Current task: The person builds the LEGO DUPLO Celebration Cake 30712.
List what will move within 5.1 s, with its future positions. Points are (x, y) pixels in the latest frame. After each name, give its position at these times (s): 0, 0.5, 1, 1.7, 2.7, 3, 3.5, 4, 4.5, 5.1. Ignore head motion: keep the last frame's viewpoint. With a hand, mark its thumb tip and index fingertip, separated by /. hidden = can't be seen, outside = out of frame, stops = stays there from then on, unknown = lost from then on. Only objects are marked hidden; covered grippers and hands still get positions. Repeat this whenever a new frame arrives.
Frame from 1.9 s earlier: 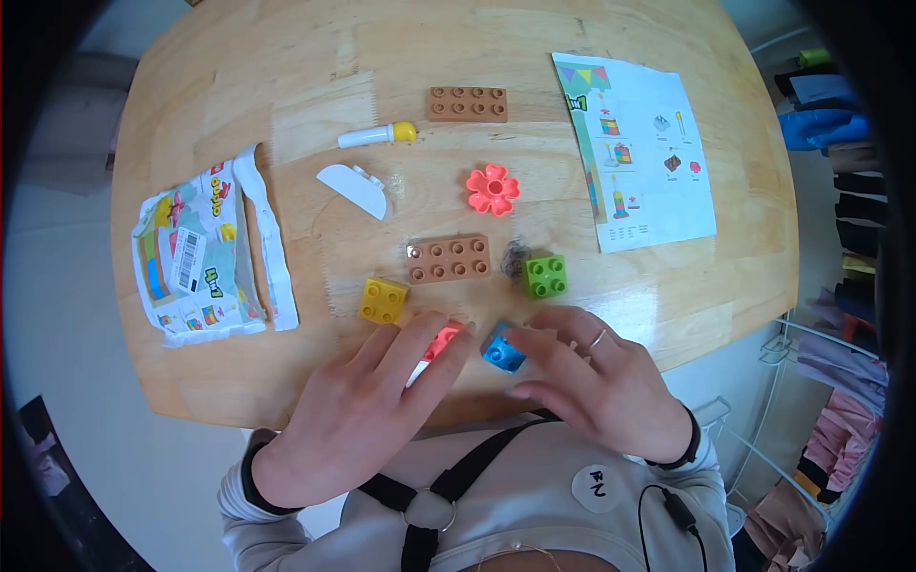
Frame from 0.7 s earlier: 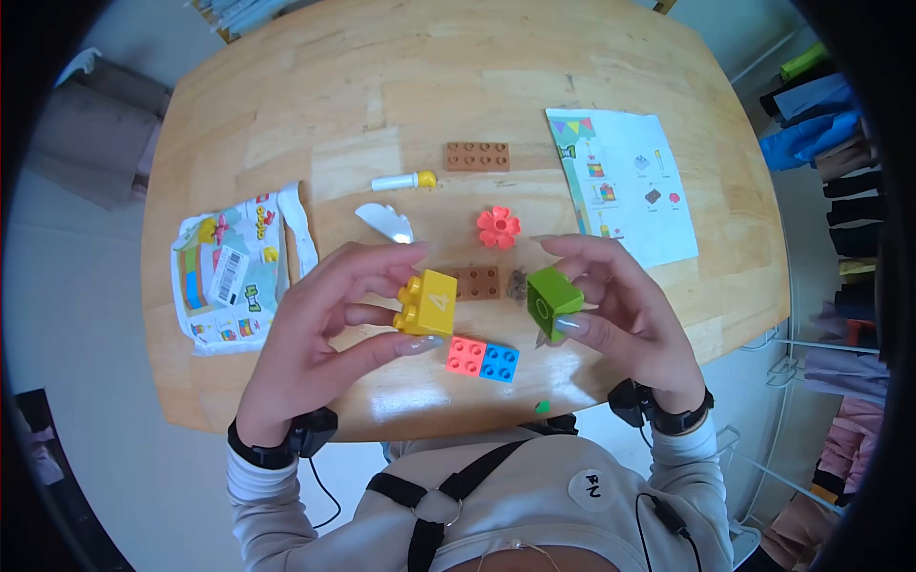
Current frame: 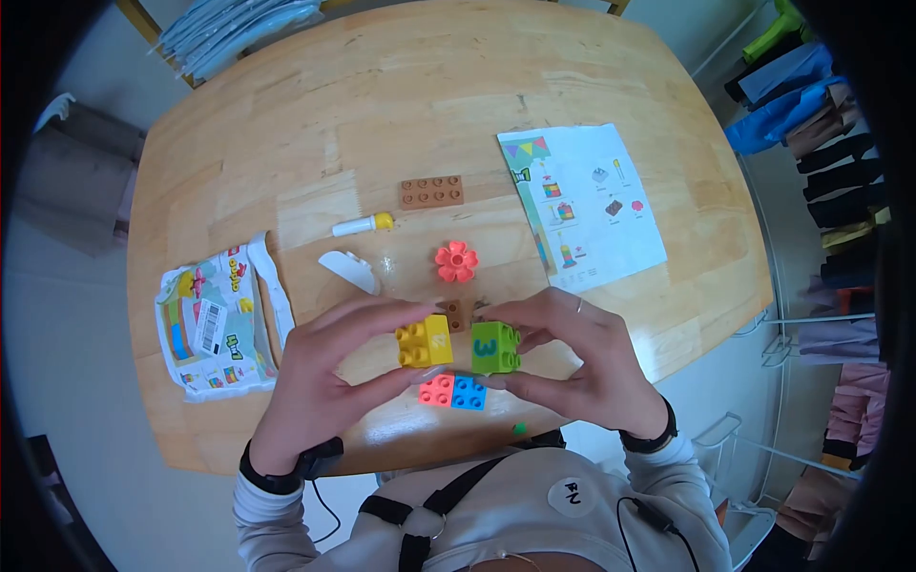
yellow square brick: (424, 342) (440, 377) (435, 387) (438, 400) (391, 362) (408, 371) (417, 392) (415, 401) (419, 488) (476, 367)
green square brick: (495, 347) (470, 373) (466, 379) (461, 354) (482, 342) (473, 342) (466, 384) (461, 399) (471, 551) (554, 391)
left hand: (415, 376)/(425, 303) (440, 396)/(456, 334) (439, 401)/(451, 340) (459, 414)/(443, 380) (408, 384)/(396, 324) (427, 393)/(410, 333) (431, 416)/(426, 359) (443, 425)/(419, 340) (426, 534)/(489, 390) (510, 377)/(543, 332)
right hand: (505, 372)/(492, 302) (493, 393)/(470, 340) (507, 395)/(474, 341) (498, 379)/(469, 329) (488, 378)/(478, 300) (480, 371)/(467, 308) (497, 395)/(463, 341) (485, 422)/(467, 351) (491, 546)/(444, 527) (520, 404)/(485, 352)

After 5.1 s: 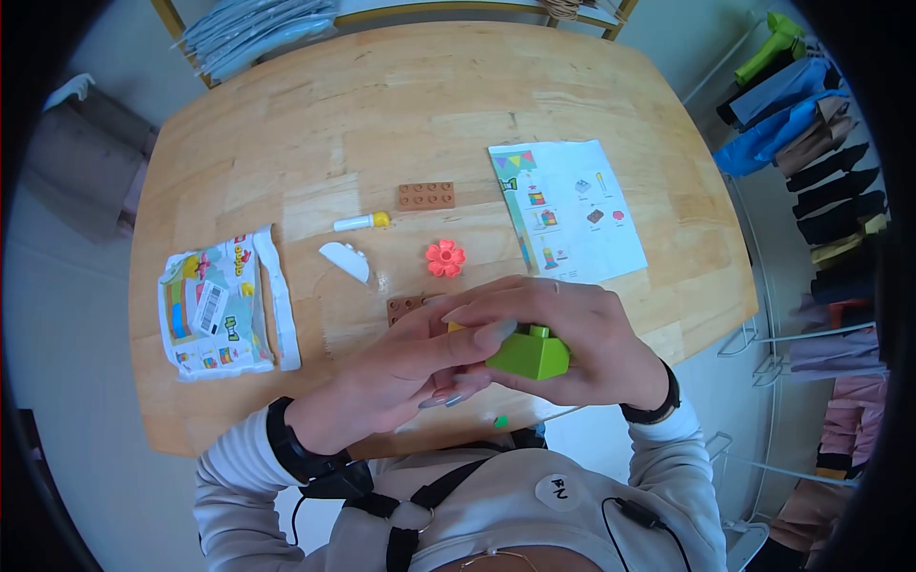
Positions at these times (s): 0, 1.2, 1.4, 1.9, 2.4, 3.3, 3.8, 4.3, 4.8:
yellow square brick: (457, 327) (453, 395) (448, 385) (429, 307) (427, 306) (435, 309) (437, 310) hidden hidden
green square brick: (528, 355) (405, 408) (410, 402) (401, 308) (401, 311) (416, 316) (404, 313) hidden hidden
coral square brick: (418, 375) (418, 375) (418, 375) (418, 375) (418, 375) (418, 375) (421, 378) (410, 309) (413, 306)
blue square brick: (450, 379) (450, 379) (450, 379) (450, 379) (450, 379) (450, 379) (448, 373) (437, 303) (443, 300)
left hand: (485, 331)/(519, 308) (384, 435)/(439, 315) (386, 445)/(448, 317) (386, 332)/(391, 284) (389, 332)/(395, 292) (401, 333)/(407, 294) (421, 396)/(415, 364) (409, 330)/(408, 292) (403, 329)/(404, 291)
right hand: (497, 368)/(463, 307) (447, 437)/(414, 363) (447, 433)/(403, 367) (424, 326)/(412, 284) (451, 328)/(437, 285) (451, 327)/(445, 290) (457, 388)/(457, 358) (454, 316)/(450, 299) (451, 316)/(445, 299)

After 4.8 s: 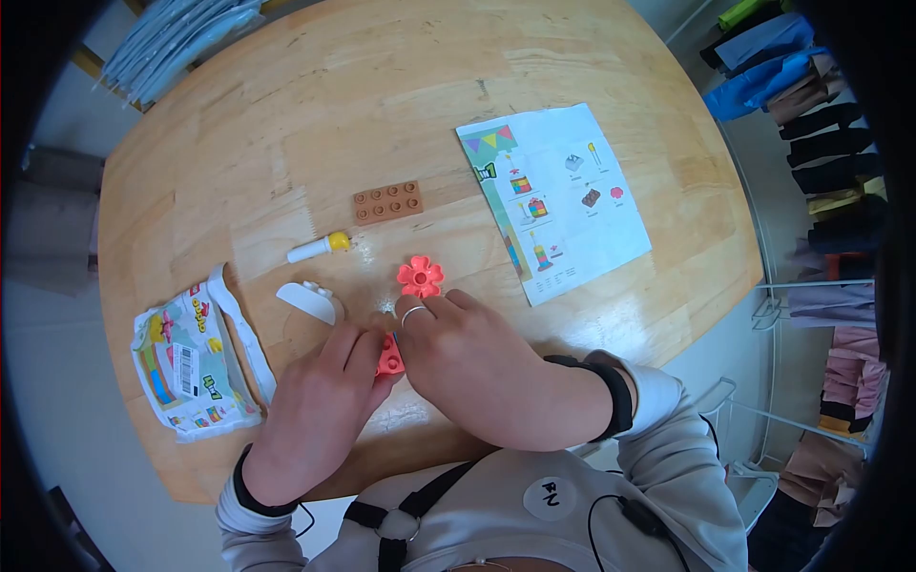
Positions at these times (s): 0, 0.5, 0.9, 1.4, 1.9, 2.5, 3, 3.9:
yellow square brick: hidden hidden (435, 403) (439, 404) (444, 384) hidden hidden hidden
green square brick: hidden hidden (391, 397) (390, 402) (402, 387) (382, 413) (381, 428) (393, 453)
coral square brick: (389, 355) (389, 349) (393, 365) (389, 365) (396, 353) (390, 389) (411, 435) (428, 451)
blue square brick: (422, 347) (428, 343) (442, 365) (439, 358) (444, 346) (441, 386) (452, 410) (474, 457)
left hand: (383, 378)/(376, 339) (399, 380)/(388, 316) (409, 411)/(393, 343) (418, 412)/(404, 355) (405, 410)/(406, 342) (419, 422)/(406, 363) (434, 459)/(398, 399) (430, 482)/(414, 422)
right hand: (434, 357)/(425, 338) (441, 364)/(409, 311) (451, 396)/(436, 344) (428, 400)/(431, 338) (435, 371)/(418, 319) (420, 415)/(420, 353) (398, 466)/(423, 412) (411, 492)/(420, 425)

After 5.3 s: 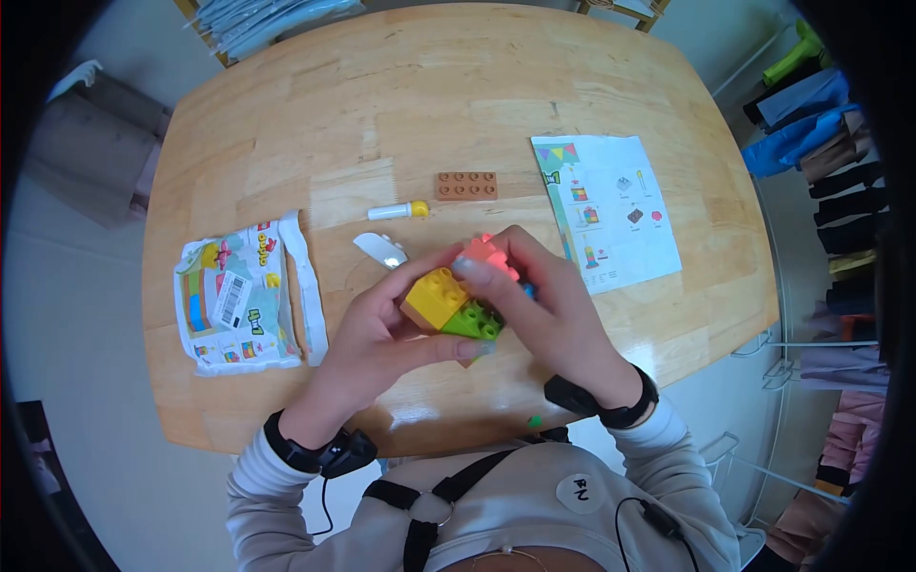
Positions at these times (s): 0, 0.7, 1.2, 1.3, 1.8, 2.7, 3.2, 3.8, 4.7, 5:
yellow square brick: (435, 297) (441, 374) (469, 385) (472, 381) (414, 349) hidden hidden hidden hidden hidden
green square brick: (474, 323) (493, 366) (509, 400) (508, 398) (453, 371) hidden hidden hidden hidden hidden
coral square brick: (488, 259) (480, 352) (491, 352) (492, 354) (421, 323) (457, 333) (457, 320) (457, 320) hidden hidden
blue square brick: (527, 290) (525, 348) (523, 386) (522, 382) (511, 360) (494, 330) (489, 315) (489, 315) hidden hidden
brown eight-stud plate: (467, 186) (467, 186) (467, 186) (467, 186) (467, 186) (467, 186) (467, 186) (459, 175) (458, 314) (466, 310)
left hand: (470, 340)/(462, 254) (501, 400)/(491, 270) (509, 405)/(510, 291) (506, 400)/(515, 288) (445, 347)/(413, 249) (455, 355)/(457, 322) (445, 353)/(456, 306) (443, 351)/(439, 290) (451, 339)/(445, 293) (448, 339)/(443, 297)
right hand: (482, 252)/(473, 272) (453, 397)/(481, 317) (461, 442)/(488, 302) (462, 444)/(500, 297) (474, 365)/(473, 280) (513, 351)/(504, 315) (515, 352)/(503, 297) (472, 192)/(473, 162) (489, 334)/(468, 289) (497, 329)/(468, 283)

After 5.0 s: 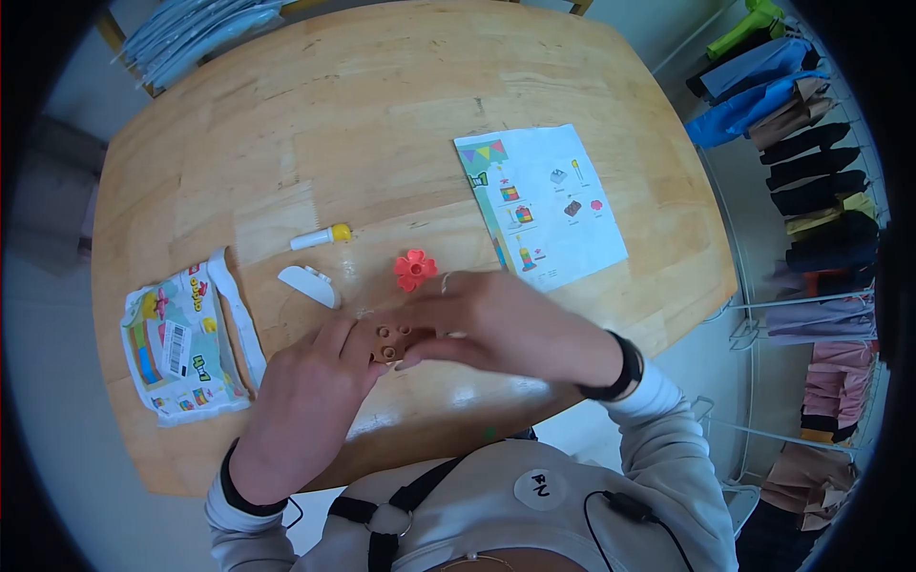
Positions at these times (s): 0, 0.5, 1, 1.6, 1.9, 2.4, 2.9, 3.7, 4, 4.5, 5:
coral flower piece: (415, 269) (414, 268) (391, 310) (400, 309) stops
white curved brick: (308, 285) (308, 285) (308, 285) (308, 285) (308, 287) (330, 307) (322, 306) (272, 309) (270, 315) (259, 367) (280, 367)
white toy candle with yellow flame: (321, 237) (321, 237) (321, 237) (321, 237) (321, 237) (345, 216) (360, 239) (314, 274) (307, 281) (293, 312) (287, 299)
left hand: (380, 371)/(369, 329) (375, 374)/(364, 333) (387, 343)/(374, 311) (375, 344)/(367, 306) (308, 284)/(275, 261) (338, 329)/(323, 282) (327, 320)/(311, 299) (305, 335)/(272, 267) (308, 346)/(261, 275) (307, 365)/(236, 313) (324, 381)/(251, 326)
right hand: (428, 355)/(392, 311) (416, 284)/(414, 253) (435, 325)/(393, 282) (430, 346)/(403, 303) (349, 224)/(338, 197) (364, 216)/(370, 192) (368, 224)/(373, 202) (349, 265)/(314, 243) (322, 276)/(337, 244) (273, 346)/(330, 289) (298, 318)/(319, 284)

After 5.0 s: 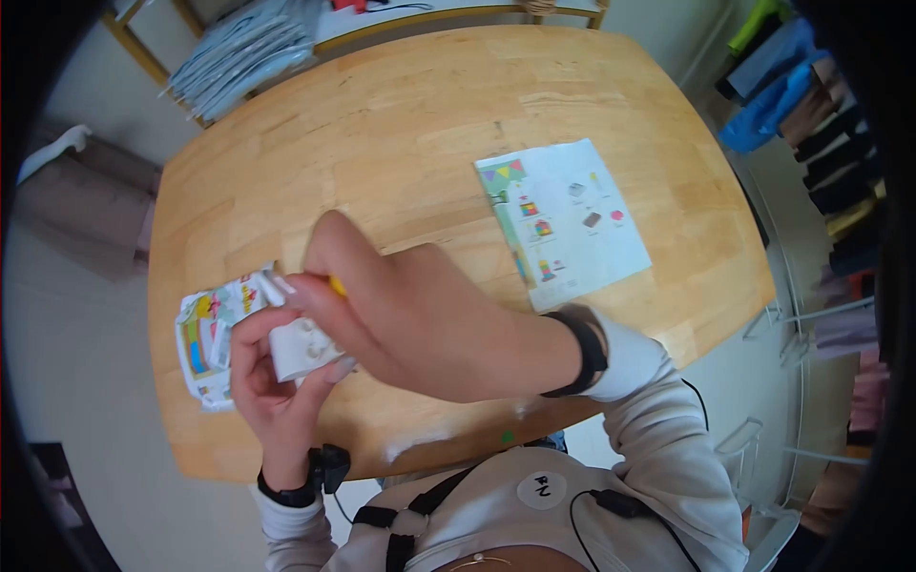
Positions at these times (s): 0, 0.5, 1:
white curved brick: (305, 347) (315, 354) (317, 322)
white toy candle with yellow flame: (308, 286) (334, 322) (308, 281)
left hand: (339, 360)/(282, 310) (342, 380)/(292, 300) (335, 328)/(312, 281)
right hand: (313, 298)/(330, 274) (307, 327)/(312, 312) (291, 301)/(329, 282)

